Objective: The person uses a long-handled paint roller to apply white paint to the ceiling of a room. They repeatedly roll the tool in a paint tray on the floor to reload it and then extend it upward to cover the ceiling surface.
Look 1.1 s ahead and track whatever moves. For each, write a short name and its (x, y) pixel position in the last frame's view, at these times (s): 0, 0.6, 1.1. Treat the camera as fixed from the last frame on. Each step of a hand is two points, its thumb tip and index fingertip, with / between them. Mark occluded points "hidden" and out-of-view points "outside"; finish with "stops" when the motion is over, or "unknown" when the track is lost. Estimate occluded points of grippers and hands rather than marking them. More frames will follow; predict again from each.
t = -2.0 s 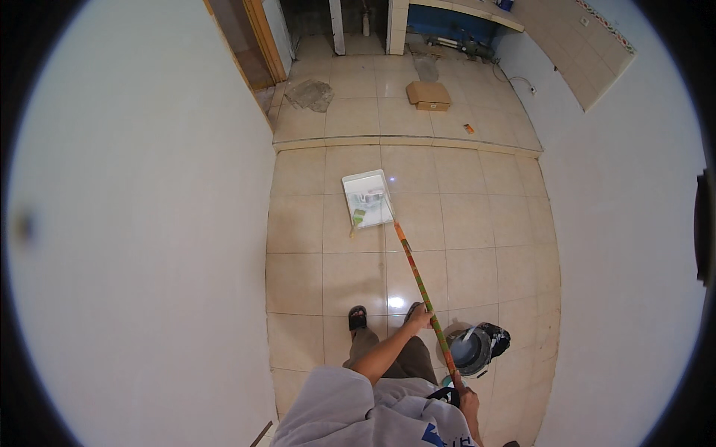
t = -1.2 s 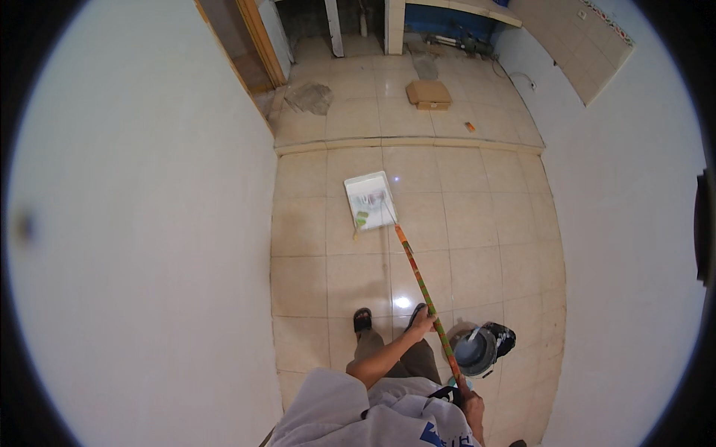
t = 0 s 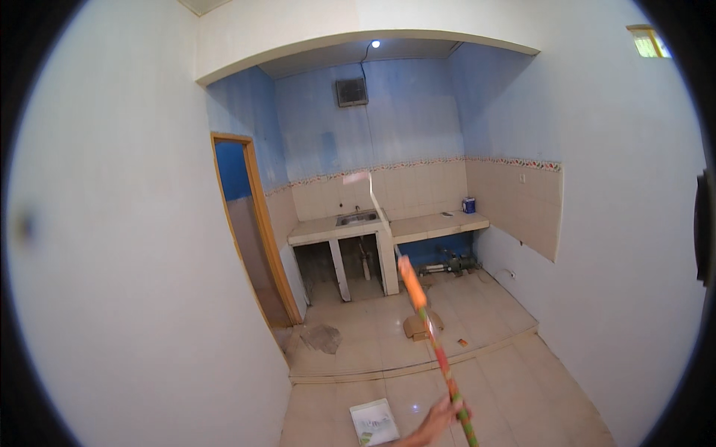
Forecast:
long-handled paint roller with orange and green pole: (439, 352) (480, 188) (464, 175)
left hand: (458, 402)/(465, 402) (483, 194)/(476, 184) (470, 195)/(461, 180)
right hand: outside (505, 414)/(513, 391) (496, 364)/(504, 335)

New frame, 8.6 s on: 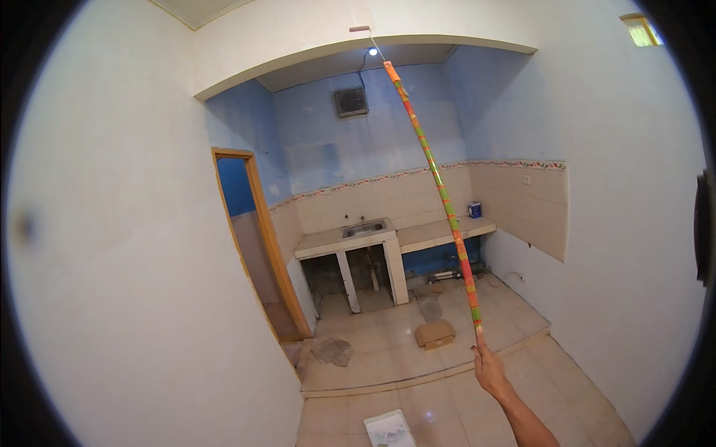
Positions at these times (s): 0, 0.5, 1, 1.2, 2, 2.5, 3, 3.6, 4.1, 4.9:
long-handled paint roller with orange and green pole: (437, 181) (425, 127) (433, 173) (423, 185) (436, 160) (440, 182) (444, 153) (419, 47) (419, 137) (366, 94)
right hand: (478, 354)/(485, 327) (474, 282)/(477, 249) (470, 337)/(477, 307) (467, 365)/(474, 336) (476, 330)/(483, 295) (480, 364)/(487, 334) (495, 341)/(499, 312) (475, 160)/(471, 135) (449, 310)/(455, 276) (369, 234)/(380, 195)

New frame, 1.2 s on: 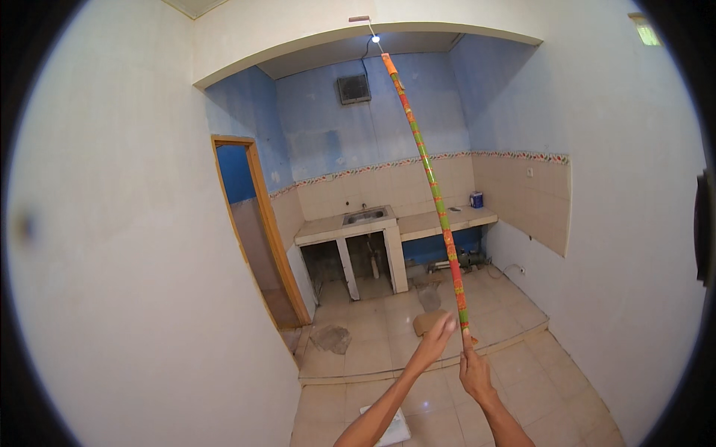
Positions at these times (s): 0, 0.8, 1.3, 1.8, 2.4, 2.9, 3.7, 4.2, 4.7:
long-handled paint roller with orange and green pole: (430, 173) (443, 147) (446, 170) (451, 140) (426, 33) (425, 123) (371, 79) (427, 116) (453, 179)
left hand: (455, 326)/(454, 316) (469, 214)/(472, 220) (475, 261)/(476, 260) (480, 216)/(481, 218) (441, 216)/(436, 207) (450, 228)/(434, 208) (335, 228)/(327, 209) (418, 253)/(410, 234) (478, 253)/(469, 243)
right hand: (467, 358)/(474, 329) (477, 323)/(485, 287) (479, 358)/(488, 328) (495, 336)/(500, 306) (482, 148)/(479, 123) (450, 301)/(458, 266) (371, 220)/(384, 181) (464, 268)/(468, 233) (484, 367)/(492, 341)

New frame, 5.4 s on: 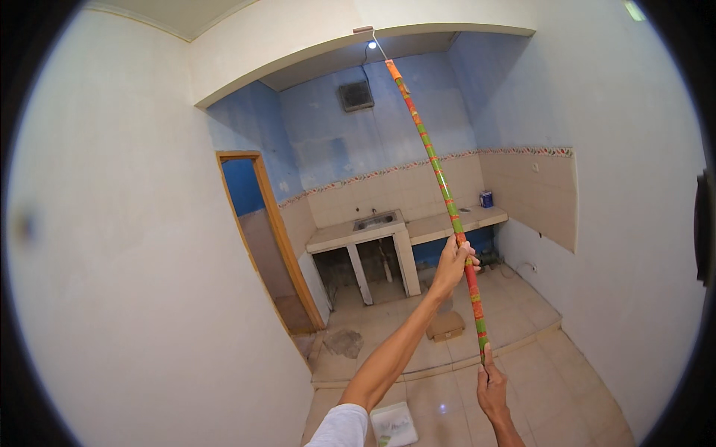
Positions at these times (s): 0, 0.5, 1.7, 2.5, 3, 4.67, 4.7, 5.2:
long-handled paint roller with orange and green pole: (440, 179) (444, 176) (443, 154) (445, 166) (437, 151) (427, 162) (432, 168) (458, 325)
left hand: (466, 240)/(468, 238) (475, 237)/(472, 232) (471, 197)/(470, 198) (473, 224)/(470, 217) (466, 235)/(454, 219) (471, 261)/(480, 253) (471, 263)/(480, 257) (470, 351)/(474, 358)
right hand: (483, 369)/(490, 342) (494, 360)/(500, 334) (499, 335)/(505, 304) (496, 356)/(502, 327) (492, 327)/(500, 294) (487, 380)/(499, 348) (488, 392)/(500, 364) outside

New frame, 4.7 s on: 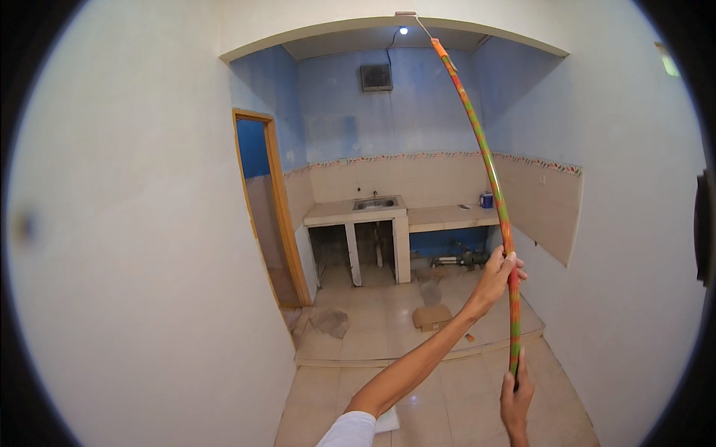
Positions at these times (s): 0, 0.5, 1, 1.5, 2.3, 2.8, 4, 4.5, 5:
long-handled paint roller with orange and green pole: (488, 160) (473, 313) (428, 436) outside outside outside outside (446, 419) (526, 213)
left hand: (512, 253)/(516, 250) (484, 339)/(485, 347) (434, 443)/outside outside outside outside outside (464, 438)/(468, 442) (539, 210)/(542, 215)
right hand: (510, 377)/(523, 350) outside outside outside outside outside outside outside outside

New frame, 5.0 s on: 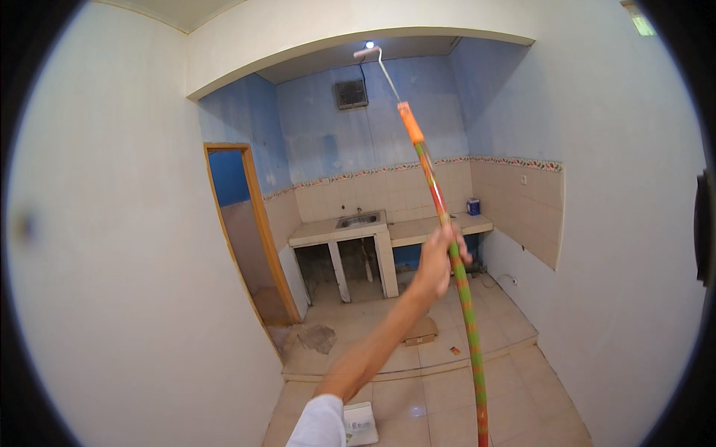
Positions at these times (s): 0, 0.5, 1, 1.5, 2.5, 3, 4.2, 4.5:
long-handled paint roller with orange and green pole: (446, 229) (433, 177) (419, 171) (413, 145) (383, 44) (410, 107) (378, 47) (371, 49)
left hand: (448, 228)/(458, 231) (433, 173)/(434, 166) (420, 175)/(415, 165) (430, 193)/(421, 179) (374, 240)/(378, 228) (434, 208)/(431, 196) (400, 153)/(404, 146) (391, 148)/(390, 141)
right hand: outside (462, 406)/(472, 384) (450, 394)/(457, 369) (447, 328)/(455, 296) (431, 142)/(431, 117) (460, 260)/(464, 229) (425, 151)/(426, 127) (412, 154)/(413, 130)

